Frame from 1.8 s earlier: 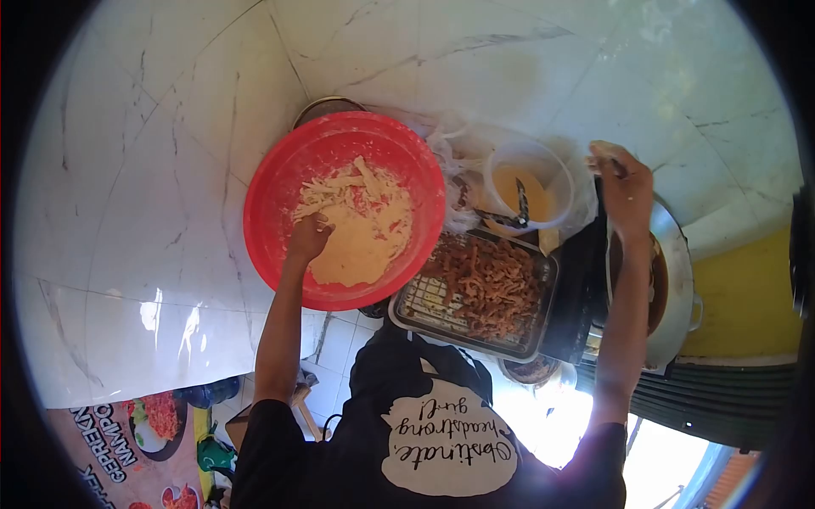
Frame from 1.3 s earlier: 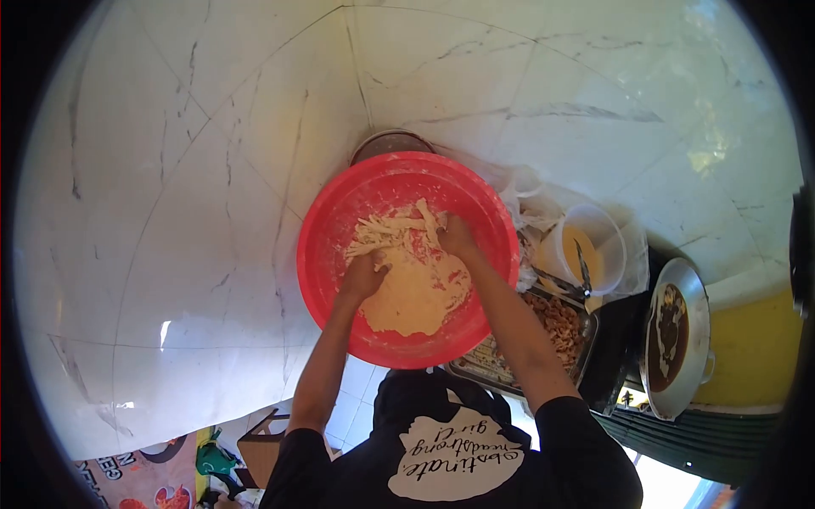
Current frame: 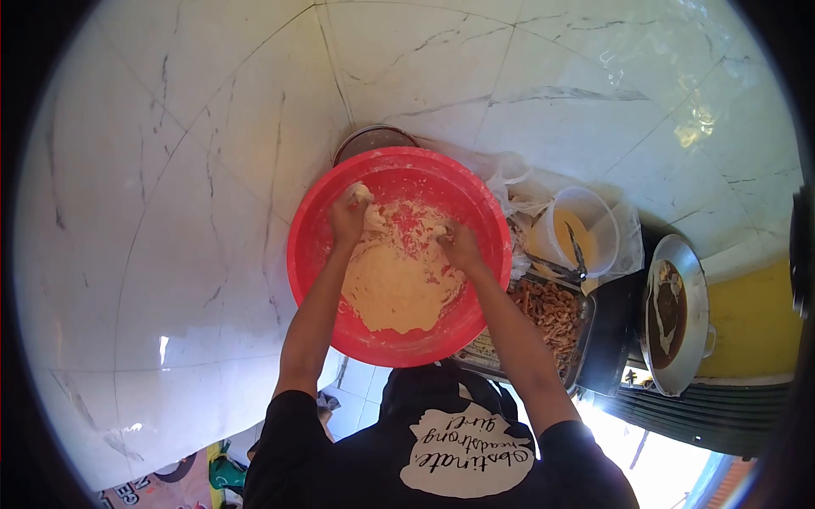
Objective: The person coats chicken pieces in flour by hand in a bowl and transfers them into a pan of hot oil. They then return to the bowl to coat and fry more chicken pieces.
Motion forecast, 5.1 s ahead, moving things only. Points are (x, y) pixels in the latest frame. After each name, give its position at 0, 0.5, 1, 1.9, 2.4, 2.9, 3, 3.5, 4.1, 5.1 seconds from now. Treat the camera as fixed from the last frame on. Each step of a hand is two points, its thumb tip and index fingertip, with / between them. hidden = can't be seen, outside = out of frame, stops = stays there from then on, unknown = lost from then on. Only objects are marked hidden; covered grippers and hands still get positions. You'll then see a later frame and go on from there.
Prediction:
flour-coated chicken piece: (441, 233) (440, 226) (443, 215) (423, 242) (421, 242) (451, 241) (428, 242) (512, 271) (694, 316) (667, 326)
long flour-coated chicken piece: (367, 206) (375, 230) (387, 245) (388, 247) (386, 247) (369, 250) (392, 247) (416, 259) (418, 279) (420, 279)
left hand: (367, 198)/(362, 184) (384, 233)/(375, 229) (384, 240)/(371, 228) (396, 247)/(398, 244) (393, 250)/(385, 246) (383, 249)/(371, 243) (394, 255)/(380, 248) (426, 267)/(413, 247) (427, 281)/(412, 265) (432, 283)/(412, 266)
right hand: (440, 237)/(440, 223) (438, 233)/(445, 228) (442, 219)/(446, 202) (436, 239)/(441, 229) (427, 245)/(430, 234) (442, 238)/(446, 231) (434, 245)/(441, 236) (531, 262)/(536, 244) (706, 312)/(710, 301) (669, 318)/(673, 315)

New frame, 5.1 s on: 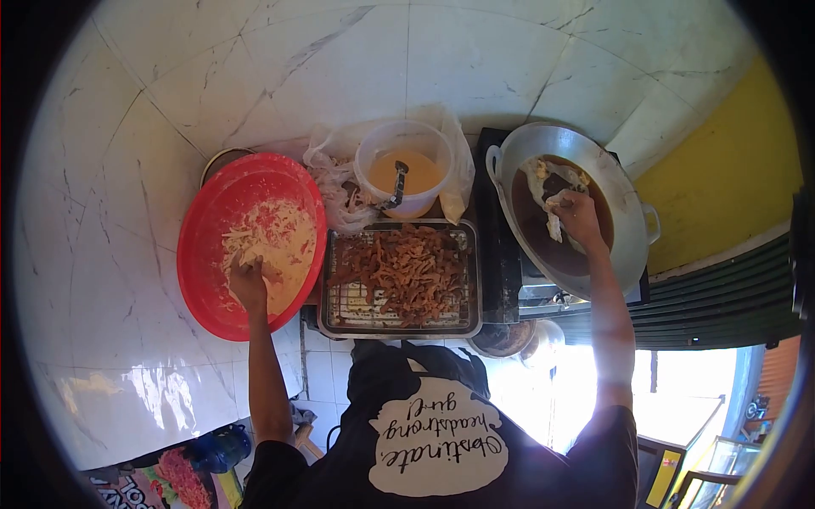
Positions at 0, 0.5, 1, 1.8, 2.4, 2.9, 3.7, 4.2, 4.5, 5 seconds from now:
flour-coated chicken piece: (555, 219) (534, 180) hidden hidden hidden hidden hidden hidden hidden hidden
long flour-coated chicken piece: (250, 257) (246, 252) (247, 244) (248, 255) (252, 252) (326, 208) (587, 216) hidden hidden hidden
left hand: (259, 257)/(241, 249) (255, 255)/(243, 246) (256, 247)/(250, 235) (241, 249)/(235, 237) (237, 240)/(233, 229) (265, 267)/(260, 259) (298, 278)/(287, 272) (295, 277)/(288, 273) (289, 279)/(282, 274) (226, 248)/(228, 235)
right hand: (553, 209)/(558, 204) (540, 183)/(543, 168) (322, 212)/(313, 185) (262, 264)/(257, 252) (260, 265)/(257, 254) (339, 220)/(339, 206) (592, 218)/(605, 212) (636, 179)/(633, 173) (551, 200)/(542, 184) (264, 259)/(270, 252)

